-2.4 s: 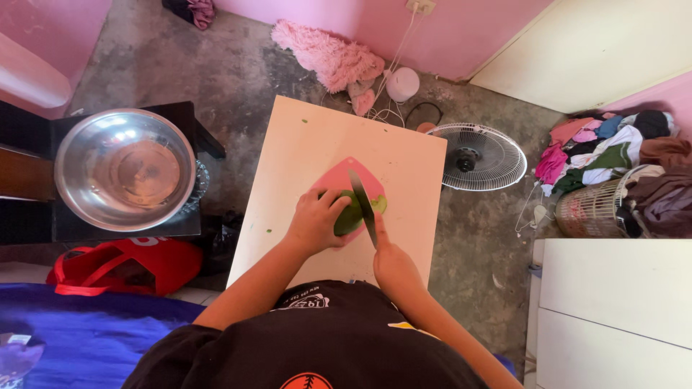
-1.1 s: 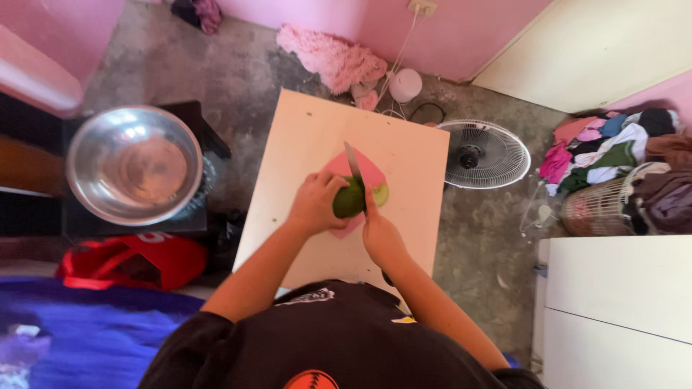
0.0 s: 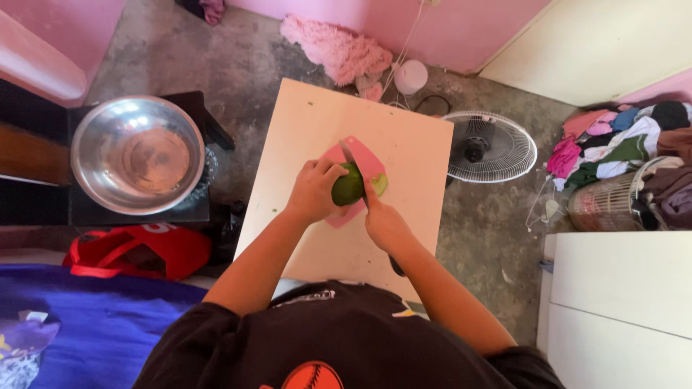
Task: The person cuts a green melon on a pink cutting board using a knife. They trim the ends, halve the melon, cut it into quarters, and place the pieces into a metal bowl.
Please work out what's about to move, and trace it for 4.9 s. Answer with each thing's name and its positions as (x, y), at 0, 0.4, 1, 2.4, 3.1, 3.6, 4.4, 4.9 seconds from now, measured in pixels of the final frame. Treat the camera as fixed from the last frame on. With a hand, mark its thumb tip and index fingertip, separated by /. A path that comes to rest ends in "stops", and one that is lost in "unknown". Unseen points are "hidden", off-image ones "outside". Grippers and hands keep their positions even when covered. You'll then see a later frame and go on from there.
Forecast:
large kitchen knife with black handle: (360, 180) (355, 177) (368, 201) (359, 195) (361, 193) (351, 190) (381, 174) (383, 165)
green melon: (344, 186) (343, 186) (348, 198) (342, 192) (347, 193) (337, 196) (330, 213) (317, 203)
melon stem-end trimmings: (378, 185) (378, 185) (378, 185) (378, 185) (378, 185) (378, 185) (397, 186) (392, 175)
left hand: (344, 208)/(344, 176) (345, 205)/(342, 173) (349, 220)/(345, 183) (341, 183)/(336, 169) (345, 172)/(338, 172) (333, 174)/(333, 175) (327, 247)/(330, 186) (321, 227)/(311, 180)
right hand: (373, 215)/(372, 177) (366, 219)/(369, 182) (380, 233)/(384, 228) (364, 223)/(371, 222) (366, 231)/(375, 225) (358, 224)/(364, 224) (379, 216)/(395, 196) (389, 202)/(400, 199)

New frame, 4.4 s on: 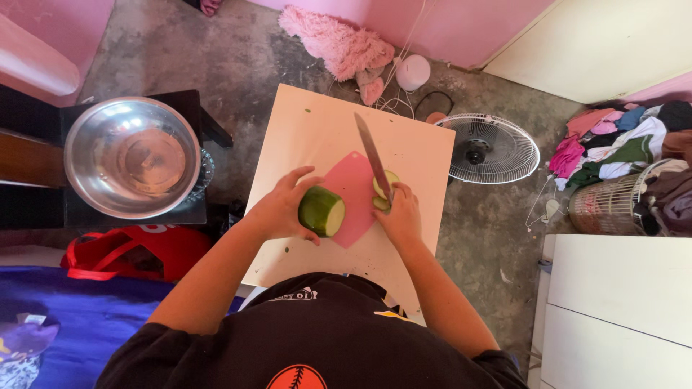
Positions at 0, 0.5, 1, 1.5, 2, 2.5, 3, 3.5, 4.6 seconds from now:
large kitchen knife with black handle: (377, 169) (379, 160) (393, 144) (382, 133) (333, 97) (198, 114) (215, 115) (318, 138) (394, 155)
green melon: (320, 211) (307, 199) (321, 199) (334, 201) (278, 186) (188, 253) (184, 255) (272, 180) (369, 208)
melon stem-end trimmings: (384, 190) (380, 177) (378, 177) (373, 178) (322, 152) (216, 156) (154, 178) stops
left hand: (315, 245)/(320, 182) (310, 224)/(301, 175) (322, 220)/(312, 174) (339, 225)/(328, 178) (275, 209)/(263, 163) (170, 267)/(164, 245) (155, 265)/(160, 248) (222, 177)/(268, 168) (342, 209)/(337, 213)
right hand: (374, 212)/(391, 192) (384, 199)/(395, 196) (385, 183)/(398, 172) (375, 181)/(393, 171) (325, 154)/(341, 137) (207, 156)/(215, 141) (221, 156)/(224, 140) (299, 207)/(307, 167) (381, 187)/(393, 191)

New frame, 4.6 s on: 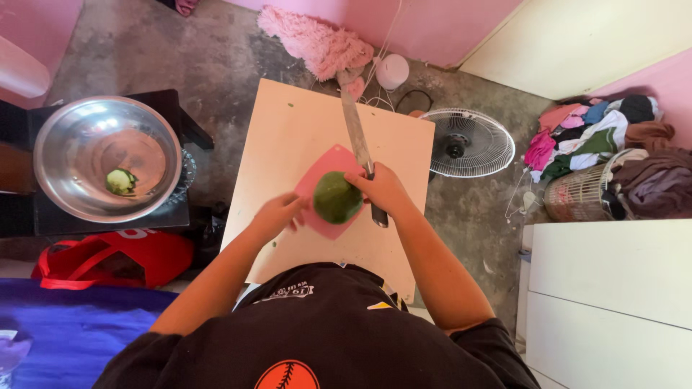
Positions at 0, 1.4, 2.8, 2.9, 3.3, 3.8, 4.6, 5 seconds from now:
large kitchen knife with black handle: (359, 144) (372, 163) (354, 176) (354, 177) (355, 183) (343, 167) (344, 182) (391, 169)
green melon: (337, 198) (338, 189) (332, 184) (332, 183) (332, 185) (330, 184) (331, 183) (333, 190)
left hand: (310, 200)/(308, 206) (337, 225)/(314, 166) (341, 207)/(321, 162) (340, 207)/(321, 162) (338, 208)/(325, 163) (338, 209)/(324, 164) (337, 210)/(322, 161) (332, 224)/(325, 157)
right hand: (348, 176)/(361, 180) (377, 200)/(378, 201) (365, 214)/(370, 186) (366, 216)/(371, 186) (367, 221)/(372, 190) (350, 203)/(355, 170) (348, 219)/(360, 186) (383, 204)/(392, 211)

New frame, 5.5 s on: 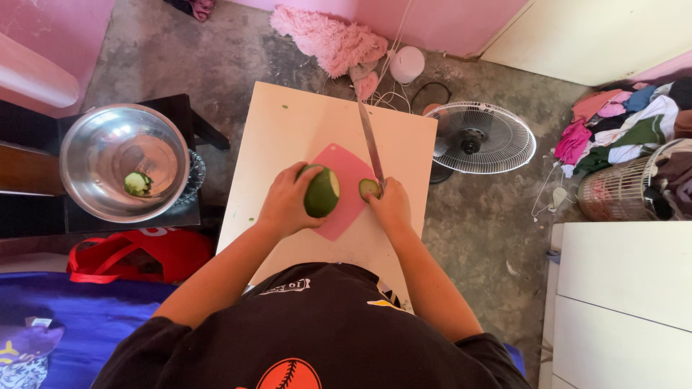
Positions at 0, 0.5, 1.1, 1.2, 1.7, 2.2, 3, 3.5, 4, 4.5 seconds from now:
large kitchen knife with black handle: (373, 155) (396, 152) (357, 131) (322, 127) (287, 152) (359, 169) (343, 175) (336, 179) stops
round melon end slice: (369, 189) (374, 189) (330, 186) (305, 187) (178, 189) (153, 184) stops
left hand: (322, 221)/(318, 169) (338, 218)/(311, 169) (315, 200)/(306, 171) (298, 191)/(296, 175) (166, 194)/(170, 193) (164, 203)/(162, 198) (318, 131)/(324, 124) (374, 140)/(372, 130) (370, 146)/(367, 140) (366, 142)/(363, 144)
right hand: (365, 195)/(383, 192) (374, 192)/(388, 193) (333, 191)/(348, 185) (307, 192)/(322, 186) (302, 197)/(299, 194) (367, 214)/(362, 210) (357, 207)/(371, 210) (350, 211)/(364, 213) stops

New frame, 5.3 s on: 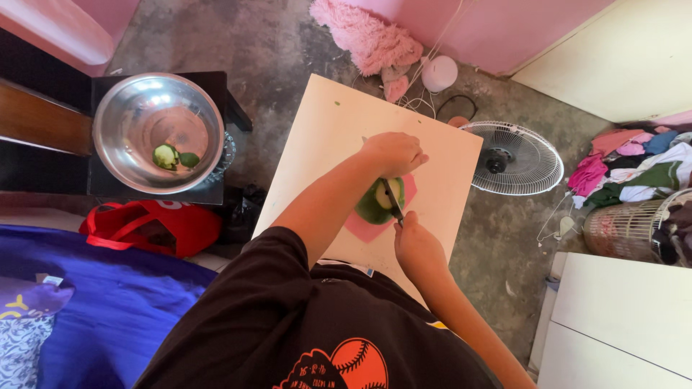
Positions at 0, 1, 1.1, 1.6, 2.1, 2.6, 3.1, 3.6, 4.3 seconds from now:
large kitchen knife with black handle: (388, 191) (384, 192) (384, 192) (387, 194) (385, 196) (384, 192) (373, 185) (374, 193) (380, 199)
left hand: (425, 158)/(412, 163) (424, 160)/(416, 171) (421, 161)/(411, 174) (423, 165)/(409, 180) (419, 171)/(400, 177) (414, 170)/(399, 181) (421, 207)/(400, 212) (421, 201)/(400, 208) (417, 161)/(411, 174)
right hand: (397, 227)/(409, 229) (390, 229)/(400, 234) (390, 229)/(400, 233) (390, 230)/(400, 231) (390, 232)/(398, 232) (392, 231)/(399, 231) (390, 231)/(396, 237) (399, 240)/(407, 239) (397, 240)/(404, 240)

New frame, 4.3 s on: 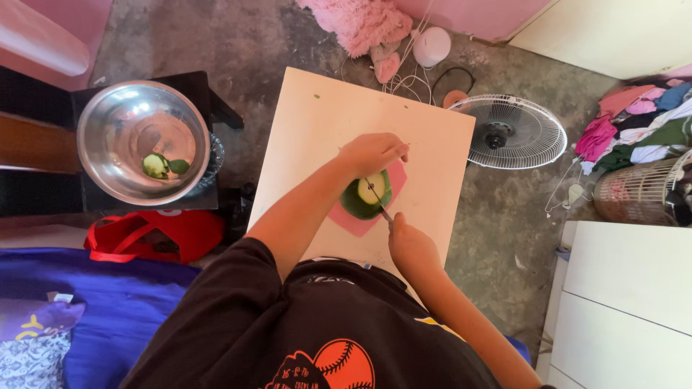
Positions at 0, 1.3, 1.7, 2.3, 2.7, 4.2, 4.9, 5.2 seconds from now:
large kitchen knife with black handle: (371, 189) (373, 189) (375, 192) (374, 192) (374, 191) (385, 183) (364, 168) (366, 168)
green melon: (365, 193) (365, 193) (365, 193) (365, 193) (365, 193) (365, 193) (371, 182) (373, 181)
left hand: (403, 148)/(399, 162) (393, 139)/(393, 158) (397, 142)/(394, 160) (394, 135)/(393, 157) (389, 130)/(390, 150) (403, 128)/(412, 139) (415, 199)/(411, 191) (410, 195)/(410, 186)
right hand: (392, 229)/(399, 228) (391, 227)/(397, 226) (387, 227)/(394, 226) (388, 227)/(395, 226) (390, 226)/(395, 225) (392, 213)/(399, 213) (390, 222)/(393, 223) (389, 218)/(392, 214)

